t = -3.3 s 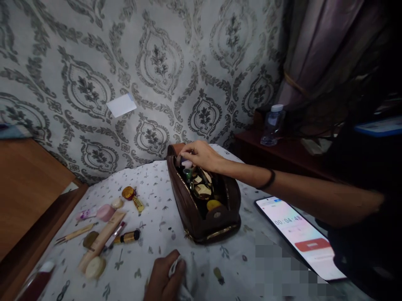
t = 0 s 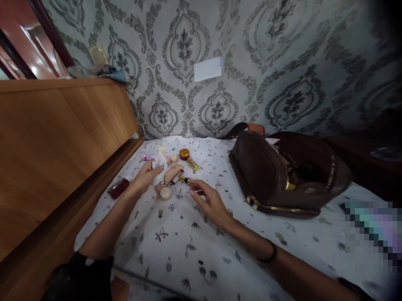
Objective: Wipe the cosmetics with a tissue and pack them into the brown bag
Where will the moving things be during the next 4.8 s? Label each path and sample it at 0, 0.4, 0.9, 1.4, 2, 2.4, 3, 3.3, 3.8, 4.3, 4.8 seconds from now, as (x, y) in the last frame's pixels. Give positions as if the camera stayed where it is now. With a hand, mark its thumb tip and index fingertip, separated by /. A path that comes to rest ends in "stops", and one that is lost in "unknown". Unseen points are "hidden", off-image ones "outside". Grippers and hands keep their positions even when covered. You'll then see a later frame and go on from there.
white tissue: hidden (180, 211) (175, 220) (200, 226) (172, 214) (162, 203) (195, 215) (176, 212) (194, 218) (200, 213) (206, 209)
bunch of cream-handled makeup brushes: hidden (185, 207) (191, 213) (196, 219) (192, 215) (192, 211) (199, 216) (198, 211) (218, 206) (222, 216) (216, 217)
right hand: (191, 190)/(188, 181) (194, 227)/(195, 209) (204, 221)/(202, 221) (206, 225)/(205, 225) (207, 221)/(205, 221) (208, 215)/(205, 211) (209, 212)/(211, 221) (213, 203)/(216, 216) (213, 210)/(207, 211) (213, 207)/(213, 215) (207, 221)/(214, 230)

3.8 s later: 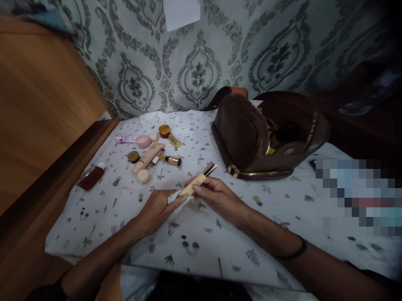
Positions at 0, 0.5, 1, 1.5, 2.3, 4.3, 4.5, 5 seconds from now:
white tissue: (174, 197) (180, 191) (186, 186) (172, 182) (175, 185) (165, 179) (176, 175) (169, 179)
bunch of cream-handled makeup brushes: (197, 181) (200, 192) (194, 194) (195, 190) (192, 195) (187, 188) (194, 179) (188, 188)
right hand: (192, 187)/(187, 188) (192, 184)/(194, 191) (187, 199)/(195, 205) (190, 194)/(184, 190) (189, 197)/(186, 194) (191, 184)/(192, 198) (196, 178)/(196, 195) (192, 191)/(193, 202)

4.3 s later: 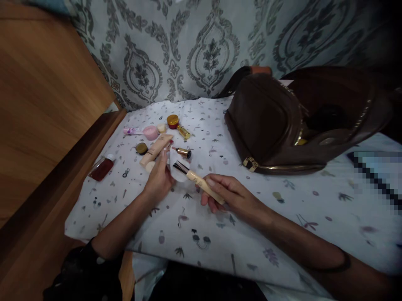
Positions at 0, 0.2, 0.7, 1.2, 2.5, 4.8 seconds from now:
white tissue: (175, 171) (187, 167) (179, 172) (202, 182) hidden hidden
bunch of cream-handled makeup brushes: (199, 181) (207, 172) (200, 182) (210, 174) outside hidden
left hand: (167, 146)/(179, 149) (187, 163)/(189, 150) (187, 164)/(187, 157) (210, 170)/(207, 168) unknown
right hand: (204, 178)/(204, 193) (209, 171)/(209, 189) (204, 185)/(205, 196) (223, 177)/(218, 178) outside (295, 91)/(294, 96)

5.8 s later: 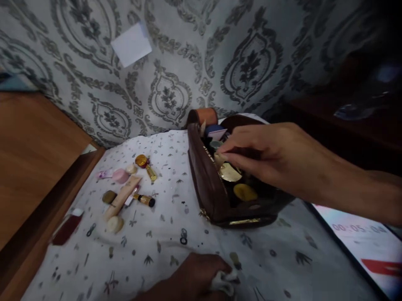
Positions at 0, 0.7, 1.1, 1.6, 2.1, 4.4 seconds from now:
white tissue: (223, 283) outside (160, 260) (127, 225) (126, 228) (124, 244)
pink lip gloss tube: (132, 196) (132, 196) (132, 196) (132, 196) hidden (131, 237)
left hand: (228, 298)/(232, 288) outside (163, 265)/(162, 269) (130, 225)/(131, 230) (128, 227)/(127, 232) (122, 217)/(141, 220)
right hand: (223, 156)/(221, 166) (156, 240)/(157, 249) (151, 211)/(150, 211) unknown

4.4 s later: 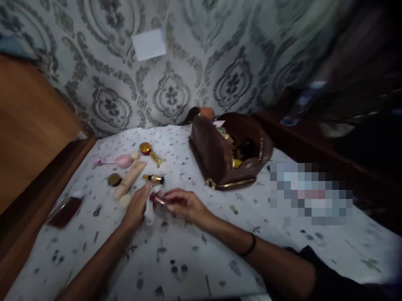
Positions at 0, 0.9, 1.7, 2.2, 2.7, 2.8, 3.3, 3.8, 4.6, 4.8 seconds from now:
white tissue: (150, 209) (151, 204) (150, 193) (165, 201) (155, 197) (161, 200) (153, 194) (159, 199) (162, 206) (155, 204)
pink lip gloss tube: (159, 201) (159, 204) (160, 206) (162, 198) (163, 206) (164, 199) (163, 208) (165, 207) (168, 203) (165, 209)
left hand: (149, 185)/(161, 191) (142, 186)/(144, 184) (151, 191)/(155, 187) (161, 203)/(167, 196) (155, 197)/(159, 191) (160, 202)/(165, 197) (152, 193)/(155, 190) (158, 199)/(161, 196) (162, 202)/(163, 198) (156, 196)/(156, 192)
right hand: (166, 210)/(163, 202) (163, 212)/(159, 205) (164, 210)/(158, 201) (167, 207)/(162, 197) (166, 209)/(160, 200) (168, 205)/(162, 194) (164, 215)/(157, 199) (165, 212)/(160, 194) (167, 207)/(162, 196) (166, 213)/(158, 201)

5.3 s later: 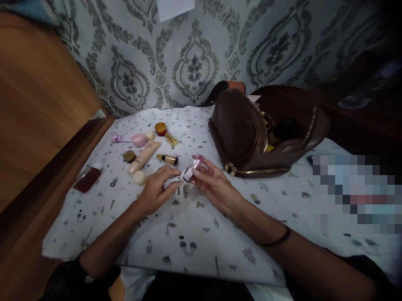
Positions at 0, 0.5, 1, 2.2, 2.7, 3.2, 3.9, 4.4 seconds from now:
white tissue: (180, 186) (177, 191) (176, 196) (165, 200) (177, 211) (183, 205) stops
pink lip gloss tube: (193, 168) (189, 176) (188, 175) (181, 190) (201, 170) (337, 56) hidden hidden
left hand: (181, 182)/(182, 177) (182, 179)/(181, 177) (177, 176)/(170, 191) (175, 170)/(167, 181) (185, 178)/(179, 191) (192, 179)/(185, 192) (191, 182)/(187, 195) (190, 183)/(186, 195)
right hand: (192, 170)/(193, 159) (185, 180)/(185, 171) (187, 174)/(189, 175) (176, 199)/(172, 191) (195, 178)/(199, 171) (328, 76)/(343, 44) (254, 96)/(257, 88) (250, 101)/(253, 93)

